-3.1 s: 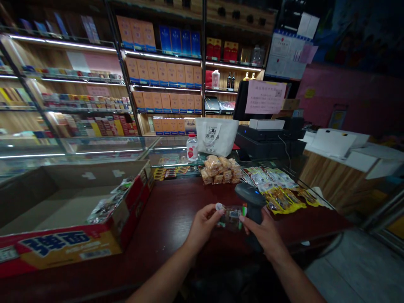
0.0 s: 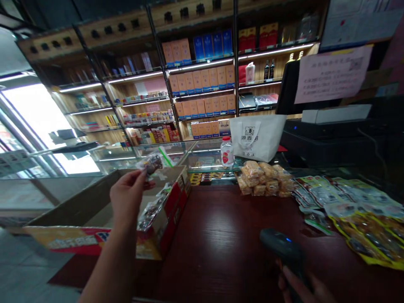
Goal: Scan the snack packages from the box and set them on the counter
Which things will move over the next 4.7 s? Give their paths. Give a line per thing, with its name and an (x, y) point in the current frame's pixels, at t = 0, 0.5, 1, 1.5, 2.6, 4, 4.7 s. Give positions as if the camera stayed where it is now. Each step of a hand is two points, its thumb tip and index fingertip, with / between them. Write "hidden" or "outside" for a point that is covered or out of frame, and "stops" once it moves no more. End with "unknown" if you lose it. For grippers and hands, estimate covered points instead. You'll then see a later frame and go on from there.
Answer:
dark handheld barcode scanner: hidden hidden hidden (360, 264) (308, 235) (308, 244) (302, 247)
clear snack packet with green edge: (318, 222) (318, 222) (318, 222) (318, 222) (273, 242) (266, 226) (270, 232)

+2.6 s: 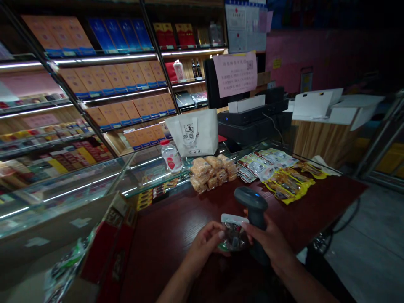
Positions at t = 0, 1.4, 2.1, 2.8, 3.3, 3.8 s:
dark handheld barcode scanner: (254, 212) (256, 221) (253, 227) (257, 224) (267, 221) (249, 233)
clear snack packet with green edge: (233, 235) (224, 222) (228, 226) (231, 245) (234, 229) (210, 213)
left hand: (225, 235)/(223, 236) (219, 227)/(217, 229) (232, 248)/(229, 224) (223, 233)/(223, 233) (231, 244)/(232, 230) (209, 220)/(206, 219)
right hand: (242, 219)/(245, 213) (245, 225)/(246, 222) (239, 233)/(246, 232) (244, 235)/(250, 225) (249, 230)/(256, 225) (242, 243)/(246, 247)

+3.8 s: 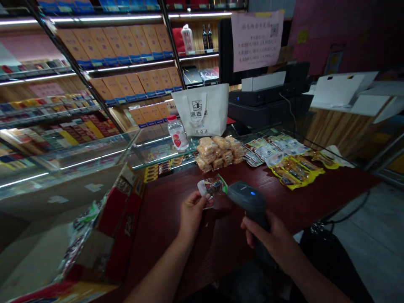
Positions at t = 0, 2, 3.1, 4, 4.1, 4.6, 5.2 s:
dark handheld barcode scanner: (251, 209) (248, 213) (291, 193) (291, 192) (291, 192) (290, 193) (282, 198)
clear snack packet with green edge: (213, 189) (78, 218) hidden hidden hidden hidden hidden
golden pastry in clear wrapper: hidden (203, 143) (203, 143) (203, 142) (204, 141) (198, 199) (208, 207)
left hand: (212, 195)/(209, 194) (88, 193)/(71, 194) (267, 162)/(264, 162) (212, 149)/(200, 133) (213, 146)/(202, 131) (203, 205)/(190, 188) (204, 202)/(197, 203)
right hand: (243, 216)/(246, 221) (250, 223)/(243, 230) (289, 193)/(274, 197) (290, 196)/(273, 197) (290, 196)/(273, 197) (288, 196)/(273, 198) (278, 196)/(268, 198)

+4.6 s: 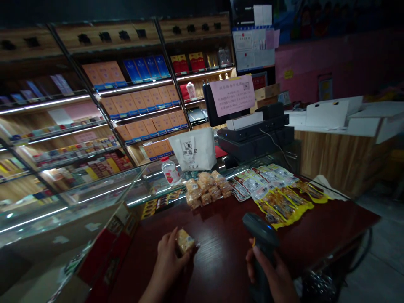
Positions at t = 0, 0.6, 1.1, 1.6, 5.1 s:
dark handheld barcode scanner: (263, 240) (257, 245) (223, 251) (214, 260) hidden
golden pastry in clear wrapper: (186, 242) (191, 253) (186, 236) (187, 232) hidden
left hand: (187, 250)/(178, 229) (185, 246)/(180, 248) (177, 236)/(181, 232) (176, 239)/(178, 229) (136, 189)/(138, 184)
right hand: (255, 245)/(250, 245) (247, 244)/(247, 244) (216, 255)/(219, 265) (209, 273)/(213, 275) unknown

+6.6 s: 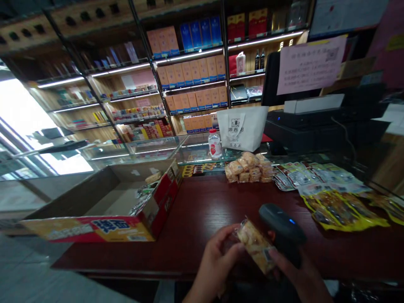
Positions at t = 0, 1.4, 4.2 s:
dark handheld barcode scanner: (284, 231) (253, 219) (259, 224)
golden pastry in clear wrapper: (256, 244) (221, 187) hidden
left hand: (243, 247)/(240, 228) (214, 189)/(212, 185) (183, 149)/(183, 145)
right hand: (269, 248)/(271, 240) (251, 226)/(250, 228) (262, 228)/(252, 242)

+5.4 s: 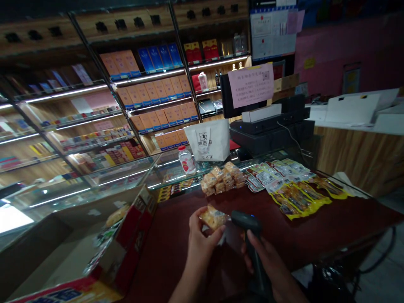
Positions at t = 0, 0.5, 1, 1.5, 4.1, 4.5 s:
dark handheld barcode scanner: (249, 231) (256, 229) (259, 224) (234, 231) (240, 235) (241, 231)
golden pastry in clear wrapper: (213, 218) (231, 241) (213, 217) (200, 209) hidden (120, 212)
left hand: (221, 225)/(206, 208) (227, 251)/(216, 224) (205, 223)/(204, 216) (193, 214)/(192, 209) (157, 174)/(157, 168) (221, 179)/(215, 163)
right hand: (249, 230)/(242, 244) (243, 243)/(246, 231) (252, 227)/(250, 226) (231, 242)/(236, 250) (242, 238)/(238, 256) (245, 233)/(240, 253)

